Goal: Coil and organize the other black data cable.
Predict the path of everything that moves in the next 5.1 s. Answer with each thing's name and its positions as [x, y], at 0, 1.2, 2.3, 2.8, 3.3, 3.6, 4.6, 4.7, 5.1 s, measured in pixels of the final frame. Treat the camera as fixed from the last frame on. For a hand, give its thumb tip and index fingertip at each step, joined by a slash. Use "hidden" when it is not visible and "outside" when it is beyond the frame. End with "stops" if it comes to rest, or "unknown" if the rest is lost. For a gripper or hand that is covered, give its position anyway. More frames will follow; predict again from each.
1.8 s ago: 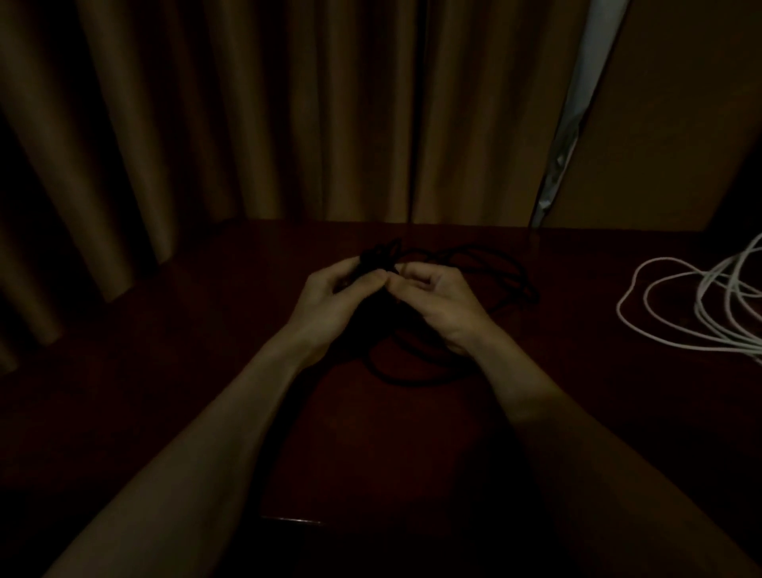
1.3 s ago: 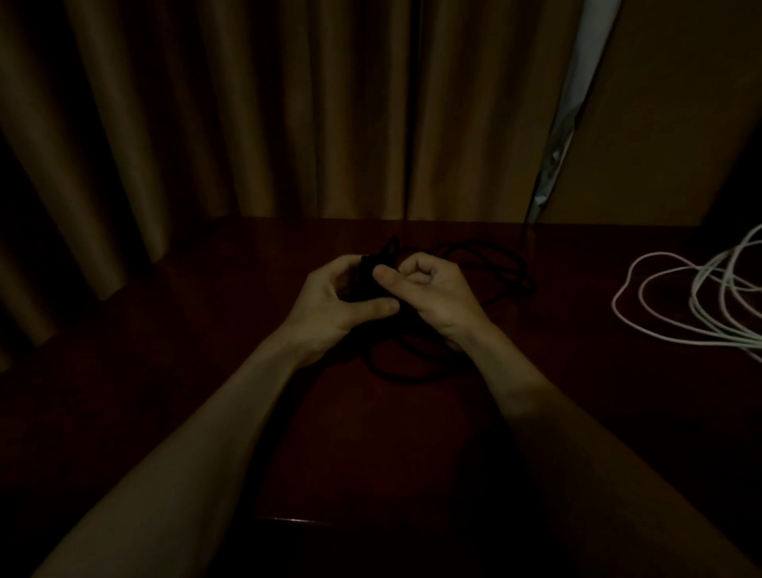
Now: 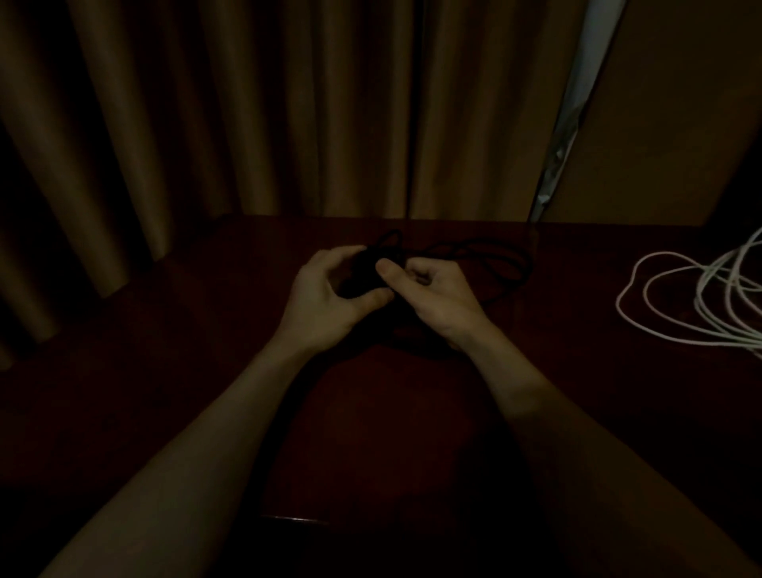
black data cable: [369, 277] [368, 277] [373, 280] [367, 269] [366, 285] [369, 270] [375, 263] [369, 260] [351, 247]
left hand: [390, 291]/[372, 252] [392, 286]/[360, 248] [356, 251]/[368, 265] [381, 281]/[370, 257] [366, 262]/[380, 269] [370, 281]/[369, 266] [375, 266]/[374, 258] [371, 263]/[367, 255] [363, 253]/[347, 234]
right hand: [380, 262]/[408, 298] [377, 258]/[392, 284] [381, 251]/[379, 290] [380, 266]/[387, 287] [385, 269]/[381, 288] [381, 267]/[388, 277] [369, 285]/[380, 274] [372, 283]/[379, 263] [404, 252]/[391, 222]

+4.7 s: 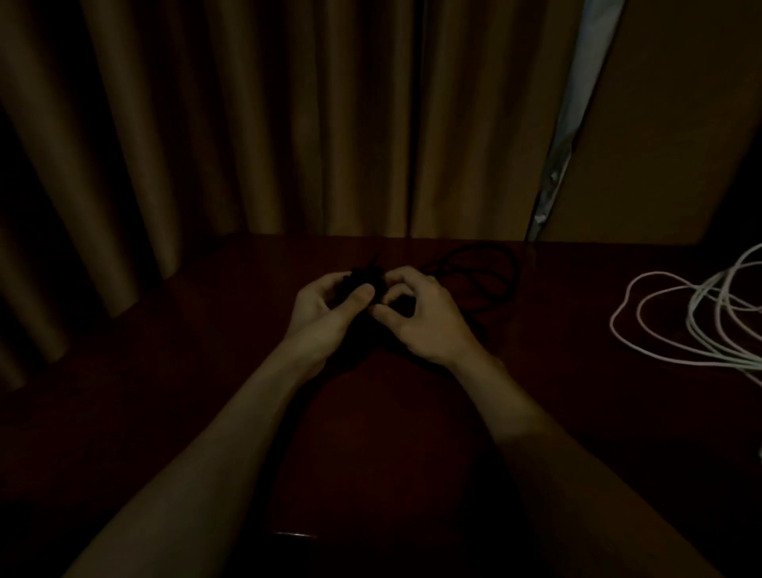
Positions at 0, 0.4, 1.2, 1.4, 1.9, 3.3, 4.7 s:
black data cable: [369, 281] [352, 269] [353, 200] [326, 174] [360, 218] [382, 297] [378, 298]
left hand: [371, 284]/[367, 276] [363, 275]/[348, 256] [372, 207]/[365, 189] [337, 171]/[334, 162] [363, 199]/[358, 193] [377, 284]/[389, 289] [362, 276]/[362, 269]
right hand: [372, 303]/[379, 284] [402, 274]/[390, 245] [376, 243]/[381, 264] [403, 267]/[420, 286] [385, 214]/[387, 244] [393, 282]/[375, 288] [387, 279]/[383, 305]

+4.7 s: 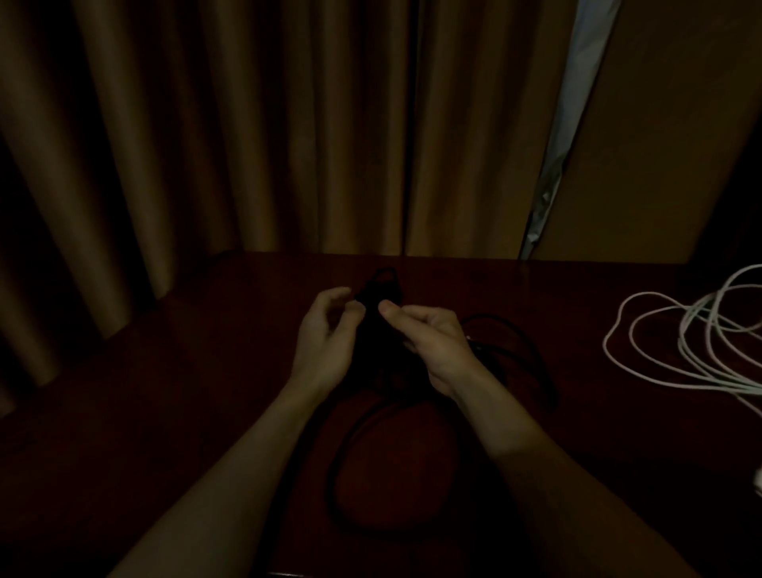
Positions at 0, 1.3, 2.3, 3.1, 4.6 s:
left hand: [358, 300]/[358, 293] [359, 308]/[374, 299] [368, 309]/[392, 314] [379, 318]/[374, 303] [357, 313]/[372, 312]
right hand: [383, 304]/[379, 328] [381, 314]/[388, 340] [380, 316]/[376, 314] [382, 311]/[387, 318] [379, 314]/[377, 300]

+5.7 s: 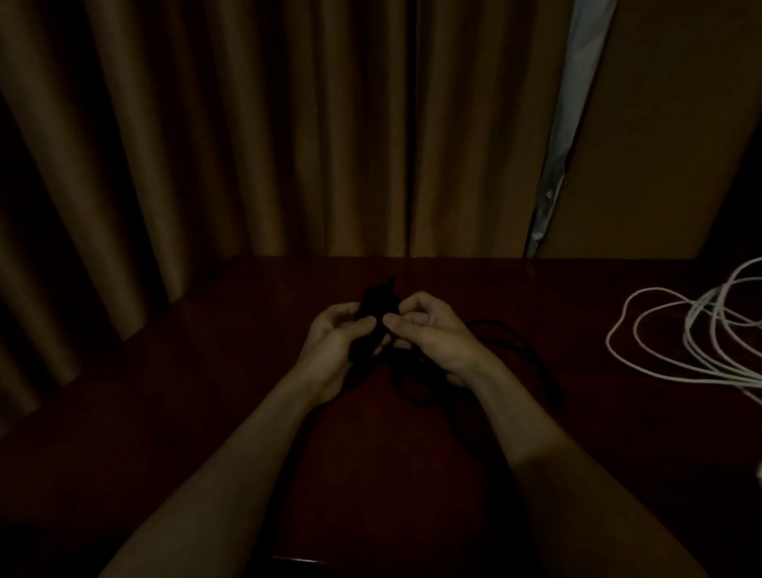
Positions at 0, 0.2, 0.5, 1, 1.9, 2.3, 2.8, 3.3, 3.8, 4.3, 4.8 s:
black data cable: [376, 312] [374, 322] [382, 308] [372, 310] [371, 312] [368, 317] [382, 319] [373, 311] [375, 309] [359, 308] [357, 318]
left hand: [372, 321]/[374, 310] [370, 314]/[384, 314] [379, 321]/[383, 311] [387, 320]/[375, 298] [385, 332]/[380, 311] [363, 302]/[378, 310] [369, 311]/[377, 302] [384, 326]/[377, 316] [372, 308]/[385, 318] [375, 312]/[362, 309] [351, 289]/[385, 302]
right hand: [382, 317]/[390, 317] [383, 309]/[384, 320] [382, 306]/[394, 335] [381, 314]/[392, 329] [379, 315]/[389, 331] [378, 314]/[390, 325] [384, 304]/[381, 316] [372, 314]/[387, 322] [369, 325]/[375, 323] [392, 287]/[390, 275] [368, 315]/[363, 310]

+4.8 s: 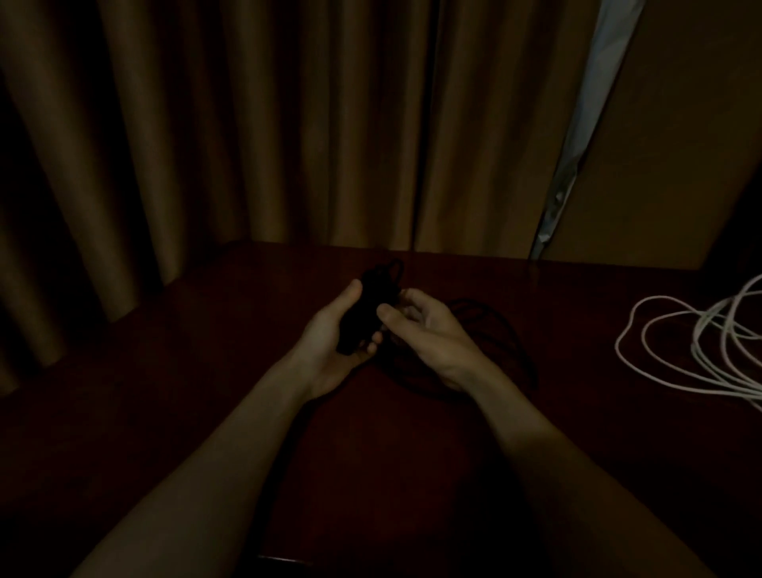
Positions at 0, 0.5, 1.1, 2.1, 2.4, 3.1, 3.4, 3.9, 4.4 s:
black data cable: [367, 310] [386, 308] [373, 305] [377, 303] [384, 302] [387, 299] [379, 293] [383, 311] [382, 305]
left hand: [362, 280]/[396, 295] [377, 304]/[377, 297] [362, 286]/[391, 300] [393, 314]/[373, 291] [394, 314]/[386, 308] [404, 329]/[377, 288] [388, 310]/[391, 304] [376, 291]/[402, 296] [399, 327]/[389, 306]
right hand: [380, 308]/[373, 302] [387, 297]/[379, 306] [391, 300]/[388, 320] [383, 303]/[391, 326] [387, 306]/[380, 303] [379, 308]/[395, 317] [392, 304]/[396, 307] [389, 299]/[382, 313] [381, 305]/[396, 324]

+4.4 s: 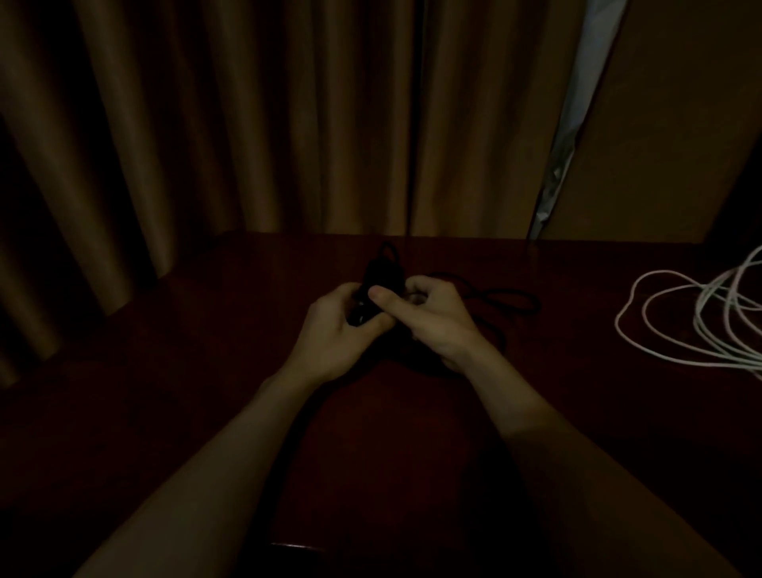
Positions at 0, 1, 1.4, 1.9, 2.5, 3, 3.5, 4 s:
black data cable: [374, 288] [385, 295] [386, 291] [388, 304] [362, 288] [355, 285] [354, 286] [370, 297]
left hand: [391, 310]/[381, 290] [354, 285]/[363, 284] [400, 323]/[399, 278] [383, 308]/[396, 286] [374, 294]/[360, 268] [358, 287]/[354, 270] [343, 279]/[370, 276] [369, 284]/[371, 284]
right hand: [372, 289]/[389, 307] [374, 290]/[376, 289] [368, 295]/[384, 288] [374, 286]/[377, 279] [412, 265]/[406, 249] [369, 303]/[373, 285] [367, 296]/[367, 303] [359, 314]/[391, 310]

